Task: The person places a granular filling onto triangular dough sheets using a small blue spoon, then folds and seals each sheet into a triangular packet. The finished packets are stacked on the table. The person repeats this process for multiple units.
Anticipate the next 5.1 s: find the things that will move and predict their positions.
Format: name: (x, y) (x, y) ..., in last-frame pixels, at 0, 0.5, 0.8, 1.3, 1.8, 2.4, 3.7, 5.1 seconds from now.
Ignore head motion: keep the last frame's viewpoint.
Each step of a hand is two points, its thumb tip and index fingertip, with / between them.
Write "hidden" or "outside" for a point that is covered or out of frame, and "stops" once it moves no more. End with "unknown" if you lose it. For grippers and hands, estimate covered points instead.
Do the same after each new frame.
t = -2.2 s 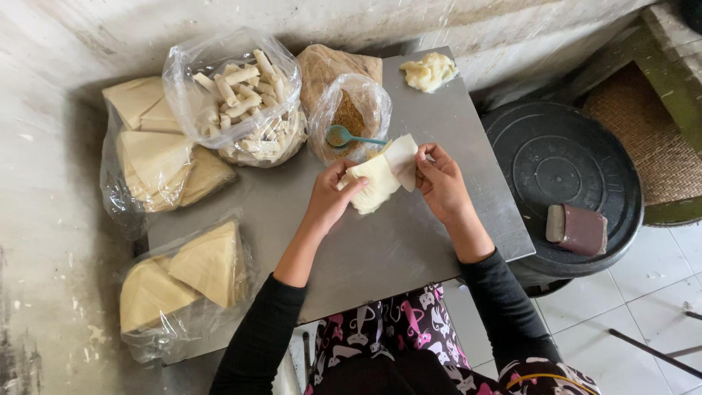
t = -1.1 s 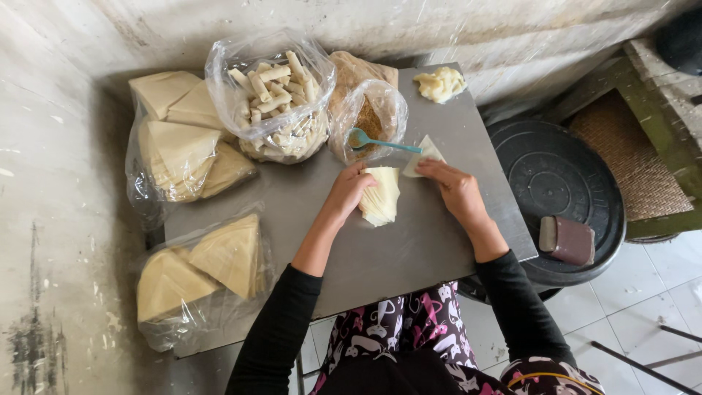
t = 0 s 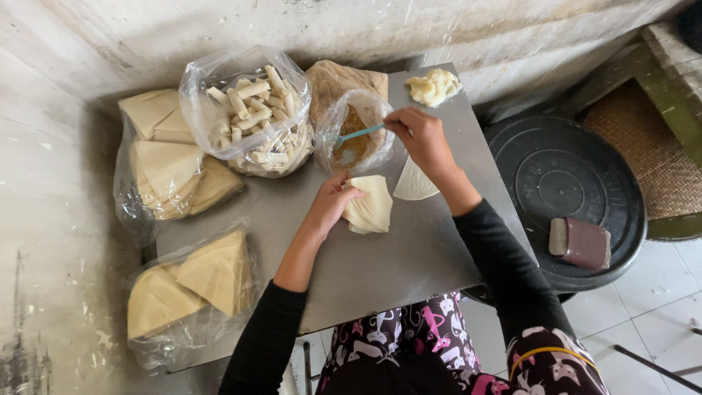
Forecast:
stack of triangular dough sheets: (369, 204) (375, 191) (368, 192) (367, 193) (373, 194) (363, 192) (370, 191) (372, 193)
triangular dough sheet: hidden hidden hidden (401, 167) (440, 141) (412, 183) (414, 171) (414, 171)
left hand: (361, 191)/(366, 184) (369, 194)/(367, 172) (369, 191)/(368, 180) (361, 191)/(363, 174) (360, 195)/(363, 183) (354, 189)/(358, 175) (365, 187)/(369, 181) (350, 182)/(352, 185)
right hand: (388, 127)/(389, 119) (392, 165)/(393, 154) (382, 191)/(385, 180) (440, 148)/(428, 149) (460, 133)/(463, 114) (436, 209)/(411, 193) (386, 190)/(387, 182) (475, 141)/(469, 139)

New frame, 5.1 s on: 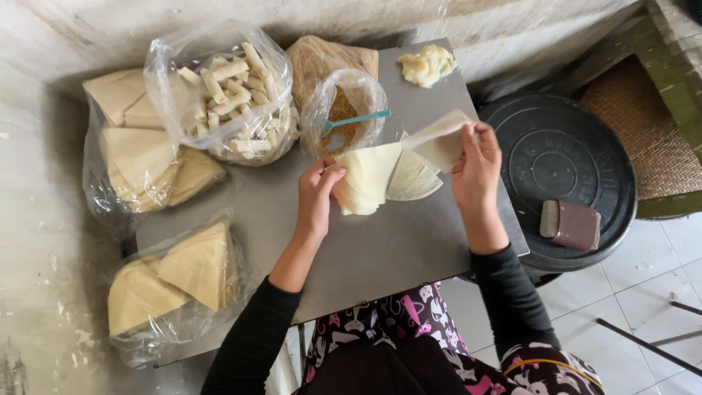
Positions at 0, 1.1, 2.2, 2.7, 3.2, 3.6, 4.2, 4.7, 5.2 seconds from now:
stack of triangular dough sheets: (363, 179) (363, 187) (352, 189) (352, 193) (354, 193) (360, 195) (371, 195) (371, 199) (359, 194)
triangular dough sheet: (441, 139) (412, 187) (412, 175) stops
triangular dough sheet: hidden hidden (447, 133) (417, 195) (419, 200) (416, 204) (418, 192) stops
triangular dough sheet: hidden hidden hidden hidden hidden hidden hidden (394, 194) (441, 162)
left hand: (340, 168)/(342, 170) (359, 176)/(355, 177) (339, 176)/(338, 164) (345, 176)/(341, 167) (348, 178)/(338, 174) (357, 181)/(349, 176) (372, 180)/(371, 183) (380, 197)/(371, 189) (358, 181)/(350, 177)
right hand: (472, 124)/(465, 123) (395, 194)/(396, 181) (473, 123)/(464, 119) (430, 222)/(412, 206) (428, 229)/(413, 213) (416, 223)/(418, 206) (384, 200)/(389, 187) (405, 186)/(399, 183) (456, 187)/(442, 175)

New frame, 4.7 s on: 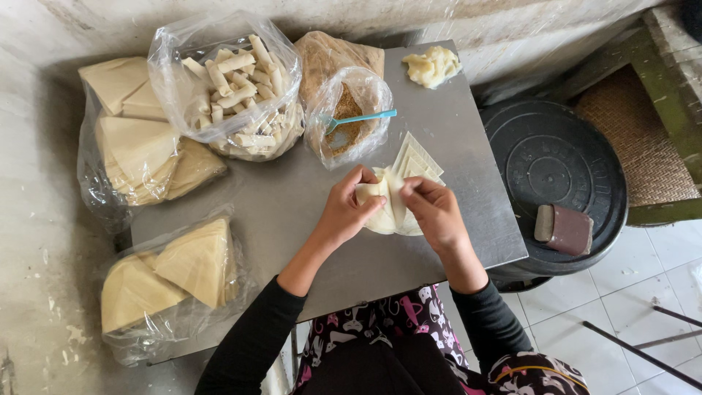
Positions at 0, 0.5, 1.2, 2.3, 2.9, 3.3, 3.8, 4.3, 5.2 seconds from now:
stack of triangular dough sheets: (374, 202) (362, 196) (353, 189) (329, 194) stops
triangular dough sheet: (397, 197) (445, 167) (420, 225) stops
left hand: (383, 199)/(374, 192) (362, 183)/(353, 179) (344, 181)/(335, 165) (405, 223)/(409, 213) (405, 227)/(407, 215) (405, 225)/(407, 216) (406, 226)/(408, 218) (416, 230)/(397, 179) (415, 231)/(399, 184)
right hand: (408, 189)/(402, 186) (459, 192)/(446, 179) (423, 254)/(421, 227) (470, 100)/(436, 65) (475, 102)/(451, 70) (461, 106)/(432, 75) (488, 98)/(459, 62) (453, 202)/(423, 196) (471, 190)/(437, 181)

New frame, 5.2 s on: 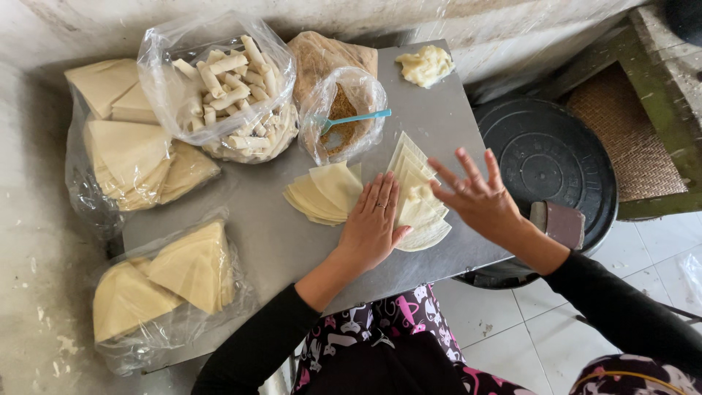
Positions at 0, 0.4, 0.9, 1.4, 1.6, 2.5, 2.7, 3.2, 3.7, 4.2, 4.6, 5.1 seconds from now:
right hand: (464, 185)/(431, 178) (455, 191)/(408, 199) (445, 154)/(398, 171) (452, 176)/(404, 196) (449, 186)/(403, 206) (437, 132)/(393, 147) (445, 109)/(400, 106) (453, 92)/(426, 61) (443, 134)/(418, 128) (448, 161)/(403, 157) (443, 167)/(392, 171) (446, 132)/(399, 127)

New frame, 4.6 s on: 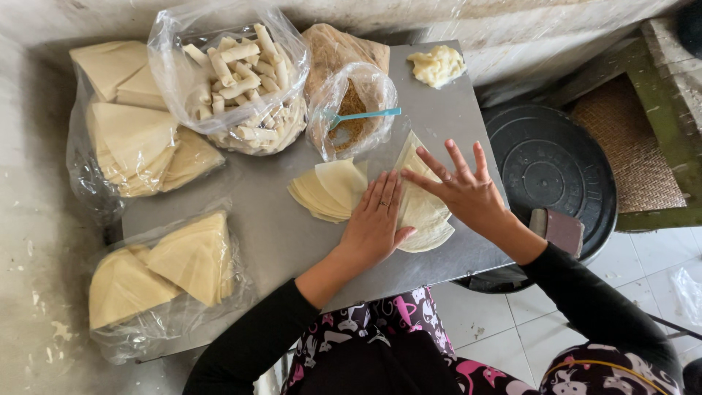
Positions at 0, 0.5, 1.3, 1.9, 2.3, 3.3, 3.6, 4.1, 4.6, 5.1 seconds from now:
right hand: (454, 170)/(403, 171) (459, 135)/(412, 127) (487, 85)/(453, 58) (455, 147)/(420, 139) (460, 152)/(414, 138) (454, 173)/(430, 149) (414, 187)/(415, 157) (427, 180)/(410, 164) (433, 190)/(434, 157) (433, 248)/(430, 208)

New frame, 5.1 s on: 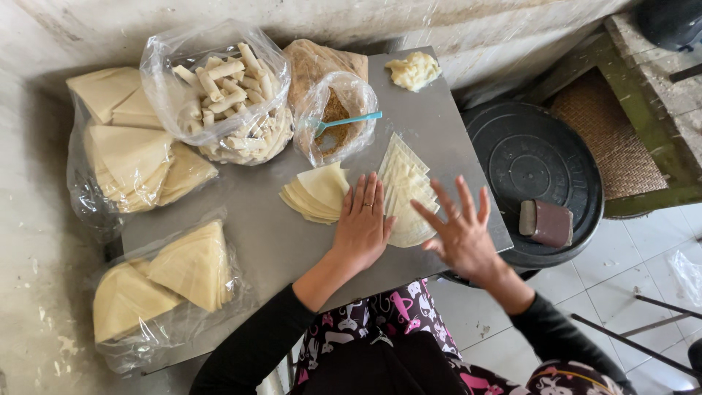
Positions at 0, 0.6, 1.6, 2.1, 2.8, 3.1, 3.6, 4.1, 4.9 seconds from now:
stack of triangular dough sheets: (316, 193) (316, 193) (316, 193) (316, 193) (316, 193) (305, 194) (286, 200) (308, 209) (290, 196)
triangular dough sheet: (411, 224) (411, 224) (411, 224) (411, 224) (415, 229) (411, 224) (421, 186) (438, 128) (353, 206)
right hand: (418, 243)/(414, 205) (455, 242)/(420, 227) (443, 256)/(428, 220) (444, 261)/(424, 228) (430, 256)/(435, 240) (413, 254)/(411, 243) (440, 172)/(433, 172) (448, 131)/(448, 118) (364, 207)/(363, 197)

